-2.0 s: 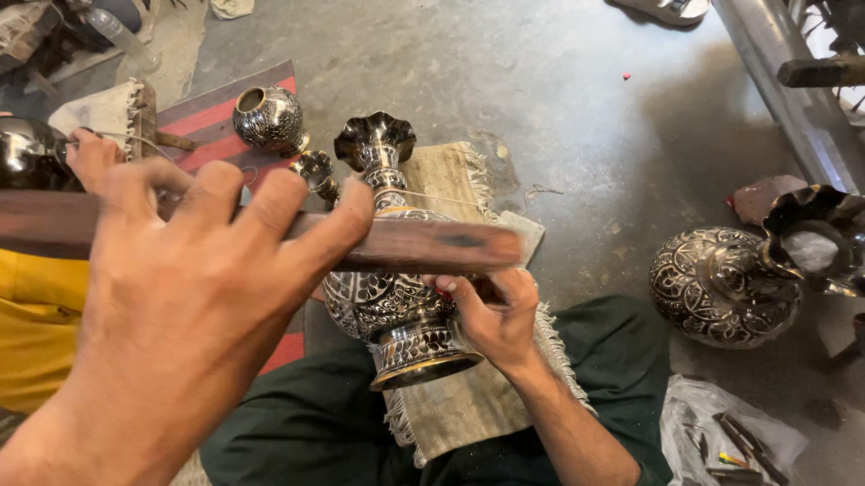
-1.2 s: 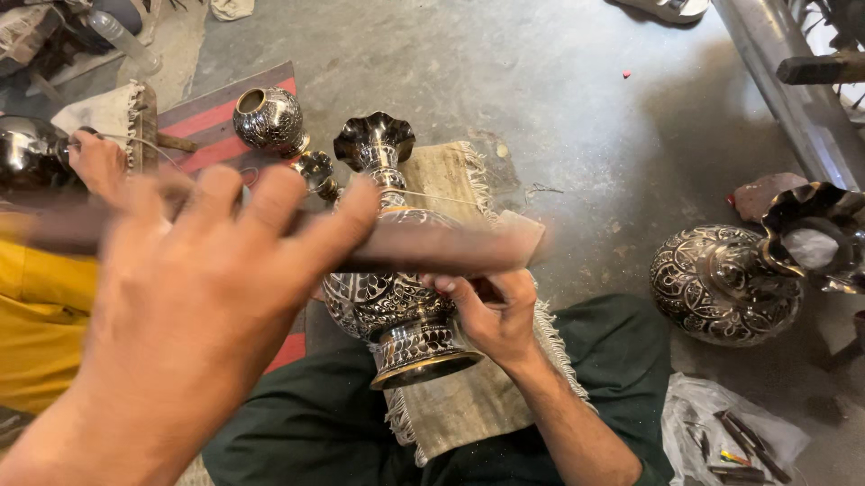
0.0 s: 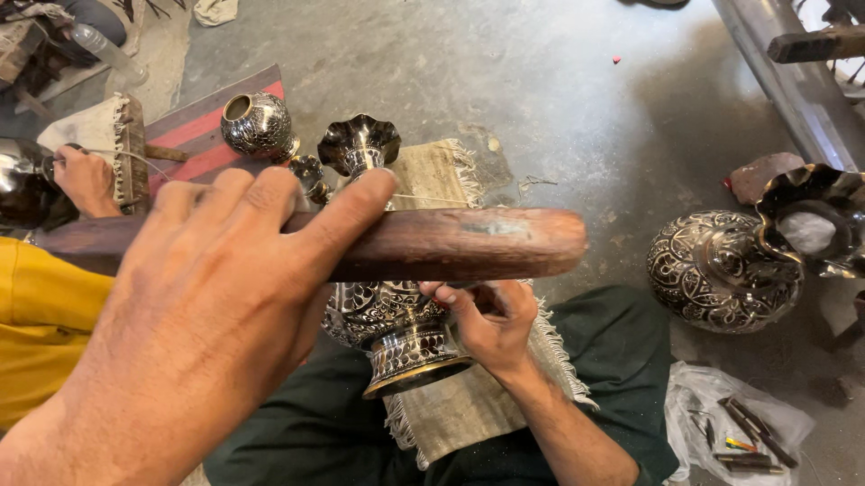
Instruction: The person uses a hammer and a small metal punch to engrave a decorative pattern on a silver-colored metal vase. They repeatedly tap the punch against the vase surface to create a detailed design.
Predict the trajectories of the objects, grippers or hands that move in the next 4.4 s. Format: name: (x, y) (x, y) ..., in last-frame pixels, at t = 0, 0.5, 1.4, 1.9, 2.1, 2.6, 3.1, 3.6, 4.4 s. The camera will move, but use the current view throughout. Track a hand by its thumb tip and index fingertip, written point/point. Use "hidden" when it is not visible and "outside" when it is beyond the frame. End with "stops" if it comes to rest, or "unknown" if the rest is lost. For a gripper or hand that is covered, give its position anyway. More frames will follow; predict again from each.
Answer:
dark wooden mallet stick: (304, 244) (237, 214) (239, 224) (319, 233) (291, 232) (292, 231) (270, 256) (305, 411) hidden
small metal punch with red tip: (443, 288) (440, 287) (440, 290) (437, 287) (438, 289) (437, 287) (478, 275) hidden hidden
large engraved vase with fluted rim: (384, 289) (384, 289) (384, 289) (384, 289) (384, 289) (384, 289) (384, 289) (385, 278) (395, 269)
left hand: (296, 277)/(366, 173) (277, 251)/(347, 161) (299, 255)/(368, 177) (307, 245)/(378, 173) (302, 244)/(372, 172) (298, 261)/(374, 178) (250, 292)/(289, 201) (321, 436)/(297, 407) (415, 385)/(404, 350)
right hand: (444, 288)/(442, 280) (448, 280)/(446, 266) (444, 286)/(441, 271) (443, 282)/(441, 274) (442, 280)/(440, 272) (443, 284)/(440, 274) (493, 246)/(495, 219) (416, 314)/(447, 265) (493, 356)/(507, 346)

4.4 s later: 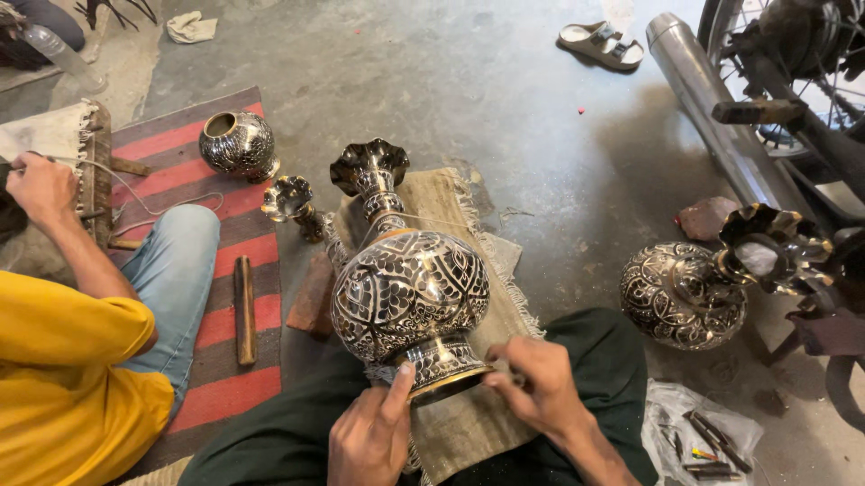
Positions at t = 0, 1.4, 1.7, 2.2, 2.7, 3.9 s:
dark wooden mallet stick: hidden (384, 446) (318, 434) (292, 379) (276, 321) (280, 284)
small metal punch with red tip: hidden (526, 273) (474, 261) (435, 268) (429, 271) (422, 276)
left hand: (409, 405)/(405, 367) (370, 465)/(348, 424) (355, 454)/(323, 416) (326, 412)/(298, 368) (282, 365)/(256, 288) (263, 323)/(295, 232)
right hand: (488, 373)/(500, 363) (534, 284)/(521, 266) (472, 276)/(460, 247) (432, 288)/(427, 274) (426, 292)/(416, 269) (417, 293)/(410, 272)

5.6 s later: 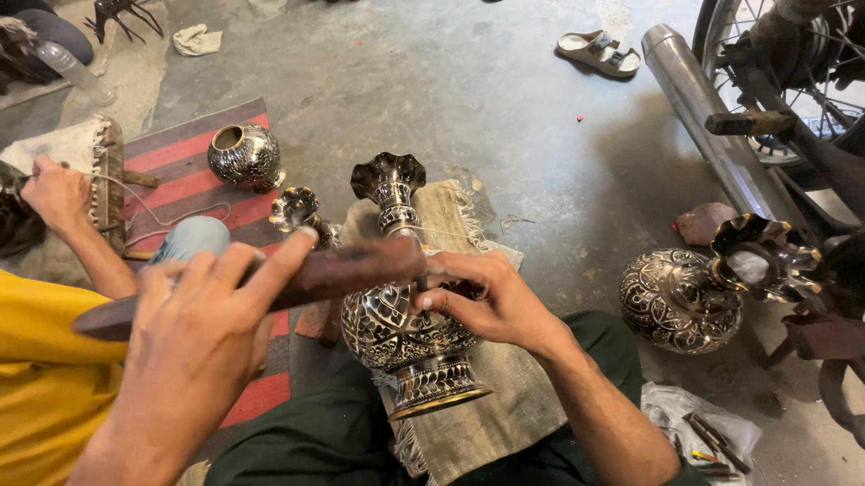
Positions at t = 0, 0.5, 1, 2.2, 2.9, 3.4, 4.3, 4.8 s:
dark wooden mallet stick: (257, 288) (260, 276) (252, 281) (295, 269) (264, 278) (277, 265) (281, 257) (280, 247)
small metal punch with red tip: (422, 285) (419, 277) (431, 267) (425, 277) (425, 281) (425, 278) (421, 275) (422, 268)
left hand: (263, 311)/(294, 223) (265, 315)/(286, 213) (251, 317)/(264, 232) (279, 311)/(310, 227) (277, 303)/(303, 222) (281, 303)/(299, 215) (284, 288)/(303, 210) (287, 292)/(291, 194)
right hand: (420, 298)/(408, 283) (413, 294)/(408, 275) (423, 279)/(409, 256) (422, 294)/(417, 276) (420, 294)/(416, 280) (421, 294)/(413, 275) (419, 292)/(406, 274) (418, 285)/(409, 268)

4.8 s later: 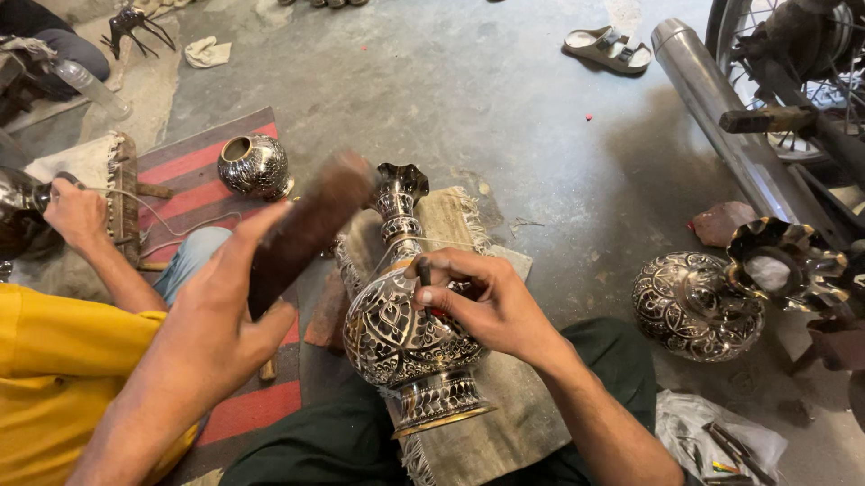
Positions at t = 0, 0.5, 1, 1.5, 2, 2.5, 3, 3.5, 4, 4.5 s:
dark wooden mallet stick: (281, 263) (245, 291) (285, 340) (290, 322) (284, 332) (274, 324) (284, 310) (278, 314) (274, 297) (277, 291)
small metal punch with red tip: (426, 279) (432, 270) (429, 296) (424, 299) (421, 304) (420, 305) (418, 307) (420, 307) (420, 302) (419, 294)
left hand: (290, 308)/(291, 210) (252, 322)/(267, 243) (297, 383)/(273, 294) (284, 366)/(274, 273) (282, 359)/(292, 270) (281, 350)/(284, 267) (278, 347)/(287, 269) (276, 343)/(290, 268) (280, 335)/(285, 258) (279, 341)/(262, 246)
right hand: (422, 298)/(413, 279) (424, 286)/(408, 269) (426, 314)/(409, 285) (423, 319)/(408, 286) (421, 322)/(409, 300) (422, 325)/(405, 297) (422, 324)/(406, 303) (424, 324)/(408, 307) (424, 323)/(406, 308) (420, 312)/(402, 279)

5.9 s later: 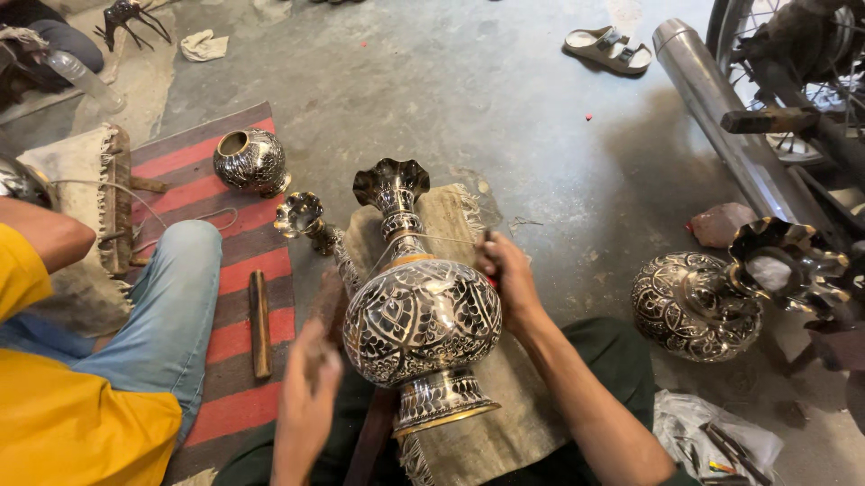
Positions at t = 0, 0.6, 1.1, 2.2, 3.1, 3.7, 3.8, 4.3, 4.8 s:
dark wooden mallet stick: (370, 439) hidden hidden (322, 412) (281, 274) (277, 292) (233, 308) (267, 296) (242, 298)
small metal punch with red tip: (489, 257) (469, 246) (490, 233) (440, 286) (432, 286) (428, 289) stops
left hand: (339, 357)/(325, 317) (342, 317)/(369, 290) (358, 309)/(380, 287) (362, 441)/(339, 386) (290, 332)/(283, 228) (280, 332)/(296, 235) (276, 328)/(295, 237) (281, 326)/(288, 233) (278, 319)/(294, 232)
right hand: (487, 240)/(477, 244) (462, 214)/(454, 219) (489, 224)/(480, 223) (436, 298)/(427, 271) (427, 300)/(422, 274) (421, 307)/(419, 279) (421, 307)/(417, 282) stops

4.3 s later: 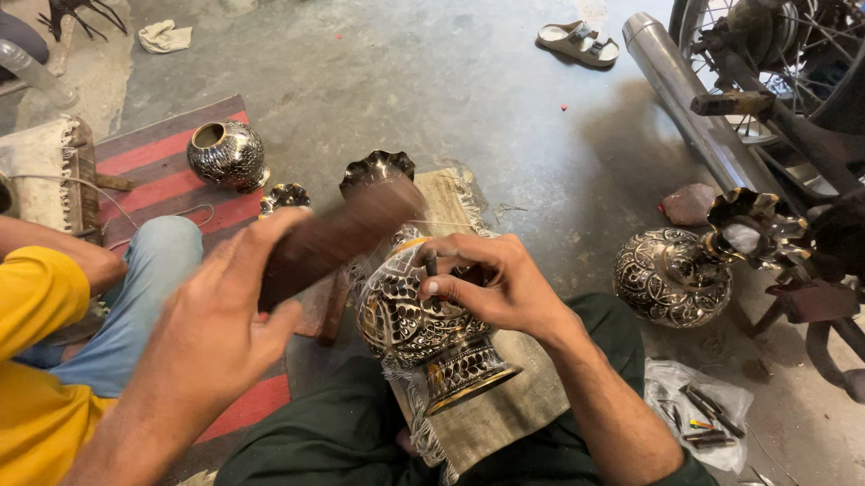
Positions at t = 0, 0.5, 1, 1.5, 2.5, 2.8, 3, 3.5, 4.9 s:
dark wooden mallet stick: (291, 267) (263, 273) (284, 257) (270, 258) (260, 271) (268, 304) (285, 354) (291, 330) (286, 321)
left hand: (291, 306)/(296, 213) (286, 301)/(301, 212) (295, 293)/(302, 203) (282, 290)/(304, 201) (272, 298)/(294, 212) (287, 338)/(258, 273) (316, 380)/(277, 319) (303, 373)/(269, 287) (295, 345)/(291, 265)
right hand: (429, 284)/(420, 266) (429, 285)/(419, 264) (429, 282)/(419, 268) (427, 279)/(415, 259) (427, 266)/(416, 249) (438, 283)/(422, 269) (437, 293)/(414, 265) (431, 292)/(412, 261) (431, 296)/(415, 276)

